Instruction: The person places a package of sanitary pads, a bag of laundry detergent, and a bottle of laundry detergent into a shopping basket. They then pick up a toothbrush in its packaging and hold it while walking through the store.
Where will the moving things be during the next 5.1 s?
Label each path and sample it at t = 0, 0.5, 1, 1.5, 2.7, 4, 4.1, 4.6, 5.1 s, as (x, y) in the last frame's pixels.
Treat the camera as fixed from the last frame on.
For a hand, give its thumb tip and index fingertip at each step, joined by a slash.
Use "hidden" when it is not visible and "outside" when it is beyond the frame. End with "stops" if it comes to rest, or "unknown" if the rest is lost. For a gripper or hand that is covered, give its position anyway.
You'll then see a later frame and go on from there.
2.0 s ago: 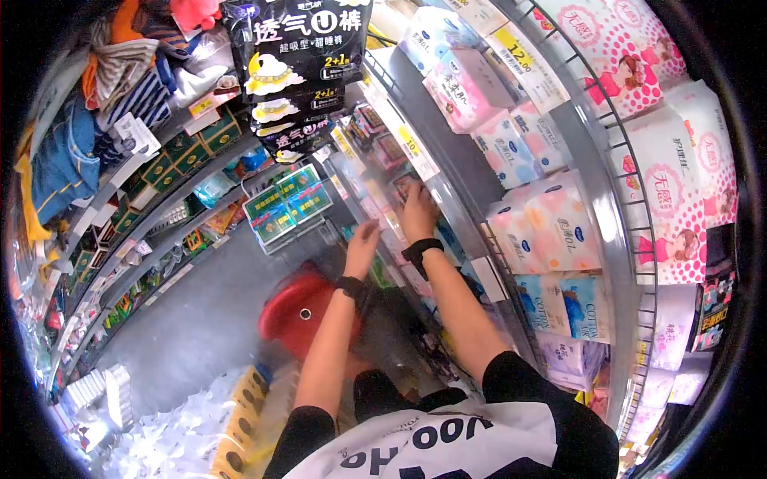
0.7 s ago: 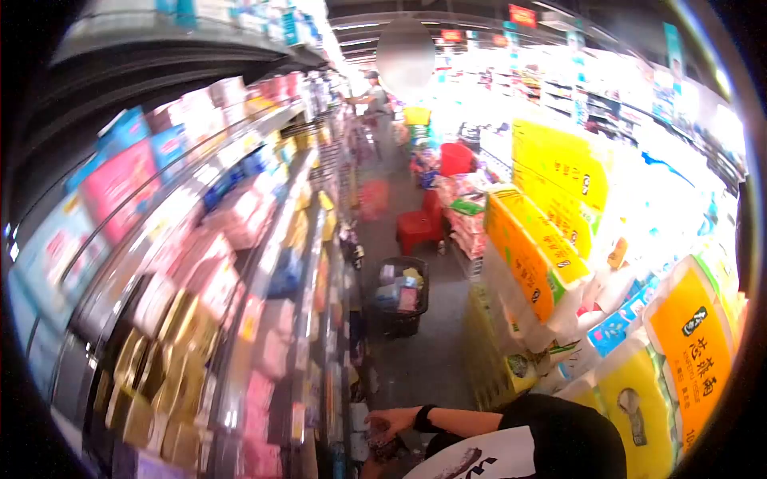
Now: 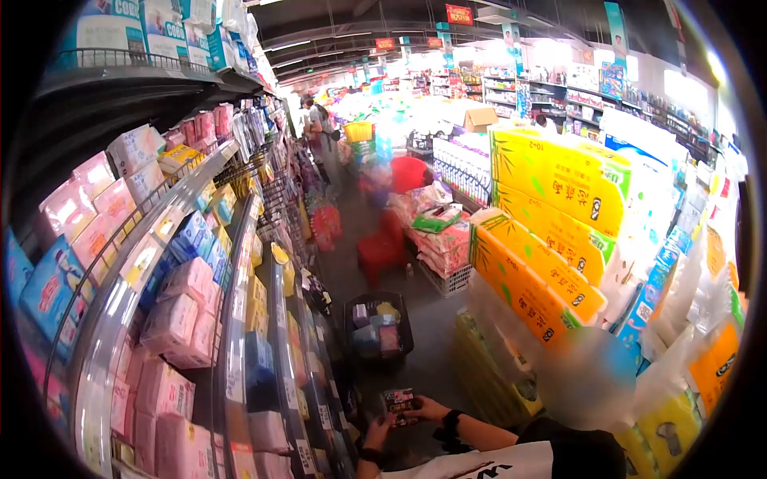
small dark sanitary pad pack: (399, 405) (401, 371) (404, 336) (372, 314) hidden hidden hidden hidden hidden
left hand: (393, 410)/(389, 410) (397, 371)/(384, 375) (396, 342)/(395, 355) (363, 317)/(367, 329) (360, 397)/(365, 397) outside outside outside unknown
right hand: (405, 410)/(405, 398) (404, 375)/(403, 367) (404, 323)/(410, 333) (380, 311)/(391, 313) (341, 361)/(344, 366) outside outside outside outside

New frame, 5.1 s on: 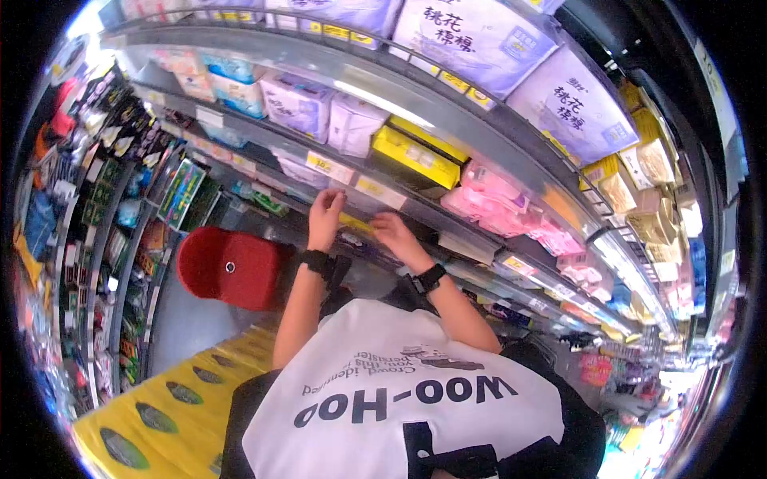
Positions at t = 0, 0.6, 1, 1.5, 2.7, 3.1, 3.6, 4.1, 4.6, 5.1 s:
yellow and black sanitary pad pack: (415, 157) (415, 157) (392, 208) (522, 322) (539, 386) stops
left hand: (341, 194)/(342, 191) (375, 173)/(367, 142) (382, 213)/(350, 166) (548, 337)/(540, 302) (568, 343)/(565, 337) (542, 335)/(538, 330) (536, 307)/(533, 296) (512, 262)/(509, 247) (518, 267)/(517, 254) (526, 270)/(524, 259)
right hand: (375, 230)/(377, 214) (426, 215)/(456, 190) (404, 268)/(430, 242) (549, 349)/(567, 352) (586, 360)/(585, 356) (574, 347)/(569, 341) (578, 334)/(574, 322) (552, 278)/(570, 259) (539, 233)/(555, 209) (554, 251)/(558, 233)

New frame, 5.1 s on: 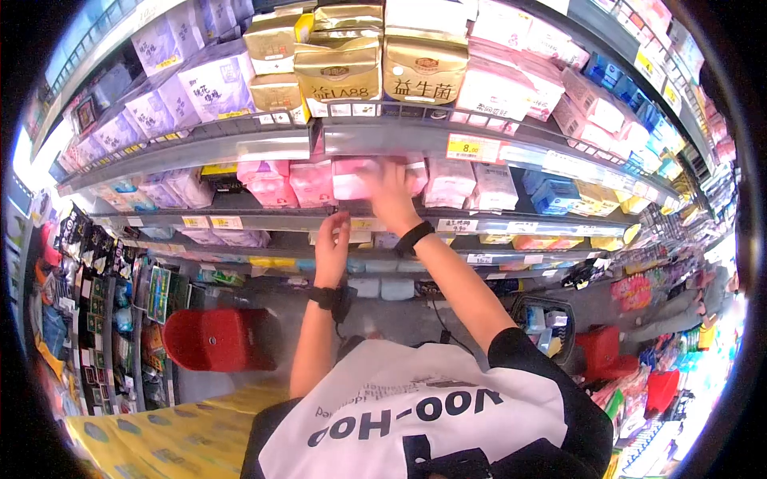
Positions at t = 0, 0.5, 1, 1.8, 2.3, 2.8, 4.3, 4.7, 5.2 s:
gold sanitary pad pack: (339, 74) (339, 74) (339, 74) (332, 65) (435, 233) (511, 327) hidden hidden hidden
left hand: (347, 221)/(346, 212) (345, 225)/(345, 217) (332, 222)/(335, 213) (315, 103)/(280, 73) (468, 249)/(446, 214) (541, 323)/(535, 312) (620, 331)/(617, 331) (639, 329)/(635, 329) (664, 313)/(661, 313)
right hand: (378, 188)/(360, 168) (378, 181)/(368, 159) (364, 189)/(362, 160) (350, 127)/(385, 69) (494, 285)/(527, 251) (539, 350)/(534, 359) (615, 376)/(611, 374) (629, 365)/(625, 365) (642, 344)/(639, 343)

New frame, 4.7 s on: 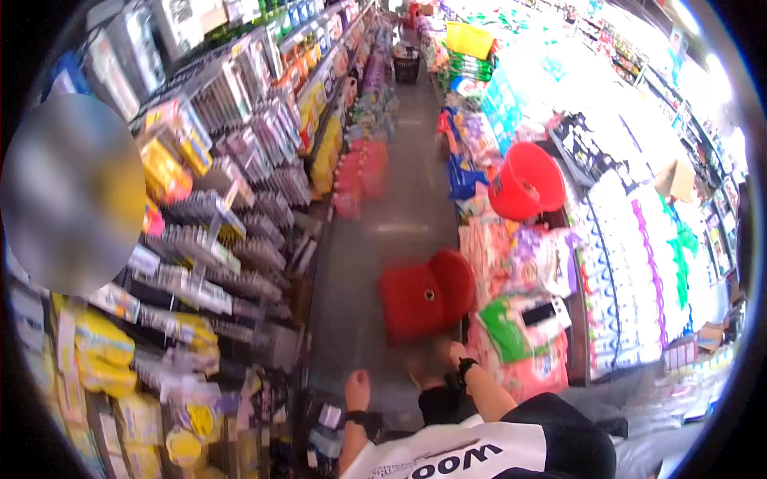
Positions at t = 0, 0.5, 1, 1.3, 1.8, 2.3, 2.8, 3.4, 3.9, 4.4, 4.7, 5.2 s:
left hand: (365, 372)/(364, 371) (361, 284)/(360, 283) (334, 157)/(337, 156) (362, 117)/(367, 118) (405, 91)/(408, 88) (382, 79)/(383, 76) (395, 50)/(395, 48) (405, 34)/(405, 33) (395, 30)/(395, 29) (389, 27)/(389, 27) (390, 30)/(390, 31) (392, 35)/(391, 35)
right hand: (439, 344)/(437, 346) (418, 282)/(415, 284) (403, 230)/(399, 232) (404, 201)/(402, 200) (413, 138)/(413, 138) (421, 113)/(421, 116) (431, 70)/(430, 72) (427, 53)/(425, 55) (415, 43)/(414, 44) (407, 44)/(408, 47) (401, 43)/(407, 44) (399, 46)/(401, 47)

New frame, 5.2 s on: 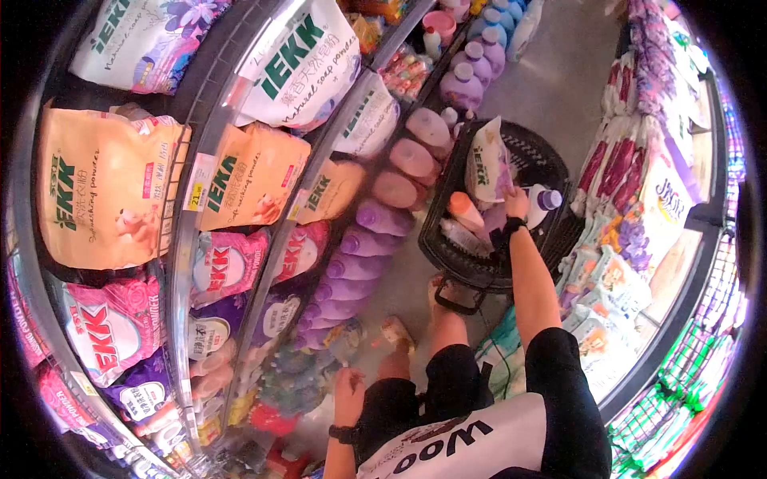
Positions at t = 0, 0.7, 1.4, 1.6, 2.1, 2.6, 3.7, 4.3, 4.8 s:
white and purple iEKK soap powder bag: (489, 164) (549, 207) (532, 225) (503, 265) (480, 294) (470, 291) (163, 8) (212, 45) (174, 14)
left hand: (359, 377)/(358, 374) (411, 268)/(384, 214) (456, 300)/(458, 263) (456, 325)/(451, 293) (439, 354)/(445, 326) (454, 389)/(410, 329) (121, 51)/(91, 72) (179, 60)/(151, 90) (440, 112)/(409, 80)
right hand: (504, 186)/(512, 186) (656, 278)/(662, 248) (674, 141)/(605, 150) (616, 274)/(568, 254) (566, 332)/(556, 268) (564, 337)/(553, 262) outside outside (470, 176)/(466, 154)

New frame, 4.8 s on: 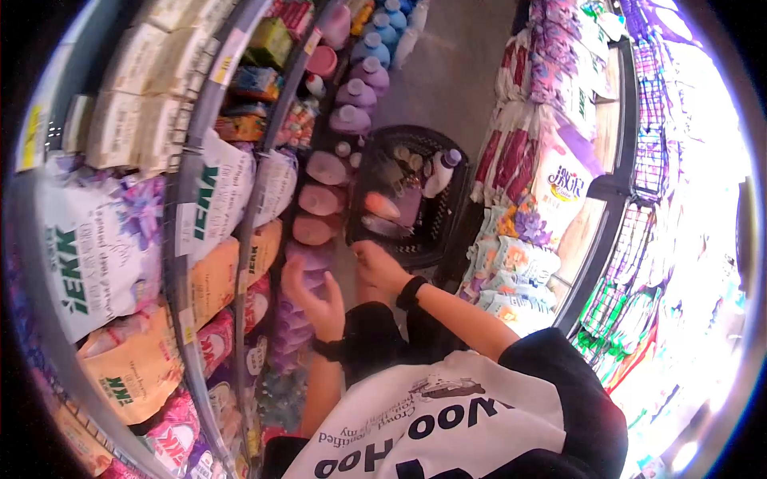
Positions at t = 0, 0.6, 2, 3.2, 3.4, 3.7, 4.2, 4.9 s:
pink laundry detergent bottle: (383, 208) (384, 196) (384, 307) outside outside outside outside outside
left hand: (325, 271)/(300, 257) (359, 278)/(351, 271) (324, 439)/(319, 436) outside outside outside outside outside
right hand: (360, 263)/(354, 245) (387, 202)/(394, 194) (385, 320)/(391, 306) outside outside outside outside outside

